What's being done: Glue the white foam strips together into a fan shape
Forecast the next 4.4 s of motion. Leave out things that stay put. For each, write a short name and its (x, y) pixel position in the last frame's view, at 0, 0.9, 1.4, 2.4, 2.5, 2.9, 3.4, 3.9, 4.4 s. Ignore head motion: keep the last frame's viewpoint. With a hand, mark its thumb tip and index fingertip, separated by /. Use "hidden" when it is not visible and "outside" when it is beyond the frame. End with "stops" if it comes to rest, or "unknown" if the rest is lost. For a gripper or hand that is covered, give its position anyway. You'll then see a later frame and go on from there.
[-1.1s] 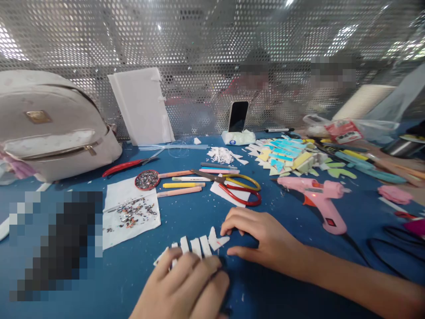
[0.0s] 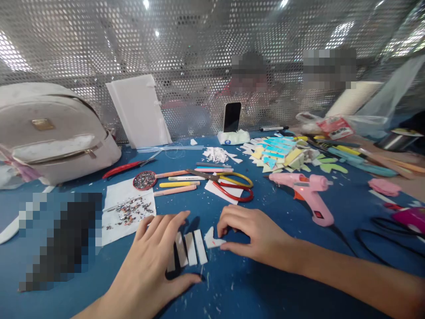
left hand: (193, 267)/(191, 215) (173, 252)/(182, 218) (175, 253)/(183, 219) (217, 316)/(213, 247) (217, 315)/(213, 247) (218, 308)/(213, 246) (204, 266)/(214, 245) stops
right hand: (219, 247)/(222, 238) (218, 243)/(222, 235) (219, 244)/(222, 237) (218, 234)/(220, 238) stops

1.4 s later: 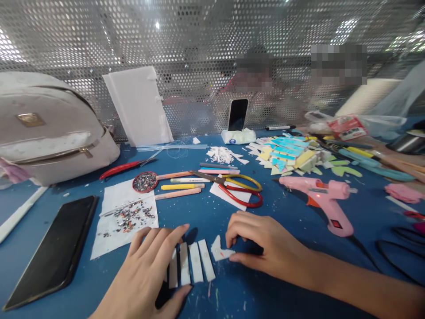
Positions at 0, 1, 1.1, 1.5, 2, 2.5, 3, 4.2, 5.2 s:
left hand: (179, 267)/(189, 229) outside/(222, 261) outside/(222, 261) outside/(222, 260) (213, 285)/(224, 260) stops
right hand: (229, 260)/(231, 249) (227, 247)/(230, 250) (227, 246)/(230, 251) (227, 246)/(231, 250) (228, 246)/(232, 251) (228, 246)/(232, 251) (228, 247)/(232, 251) (229, 245)/(231, 248) (229, 258)/(232, 250)

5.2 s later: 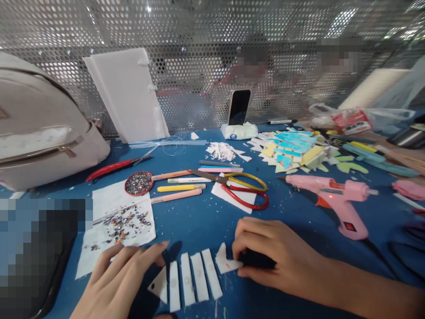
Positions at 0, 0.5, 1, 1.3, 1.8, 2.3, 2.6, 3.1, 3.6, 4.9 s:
right hand: (237, 272)/(239, 261) (236, 266)/(240, 261) (237, 260)/(240, 258) (238, 279)/(240, 256) (281, 306)/(305, 306) outside/(294, 314) outside/(293, 314) outside/(289, 312) outside/(287, 310) outside/(288, 312)

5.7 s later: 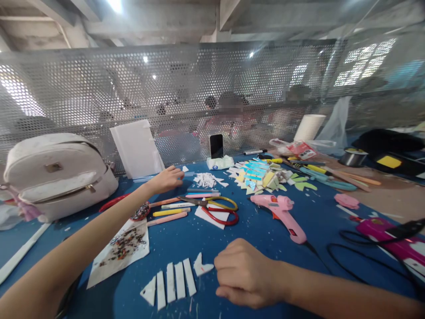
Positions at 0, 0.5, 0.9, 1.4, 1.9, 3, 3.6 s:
clear fishing line: hidden (177, 177) (170, 153) (159, 140) (151, 162) (155, 166) (158, 169)
left hand: (182, 188)/(186, 182) (180, 178)/(181, 173) (171, 149)/(171, 146) (157, 130)/(156, 129) (149, 151)/(150, 150) (135, 157)/(137, 155) (156, 167)/(157, 165)
right hand: (220, 296)/(235, 292) (220, 296)/(235, 291) (219, 294)/(235, 292) (195, 243)/(192, 243) (149, 158)/(150, 156) (167, 167)/(168, 163) (158, 169)/(159, 165)

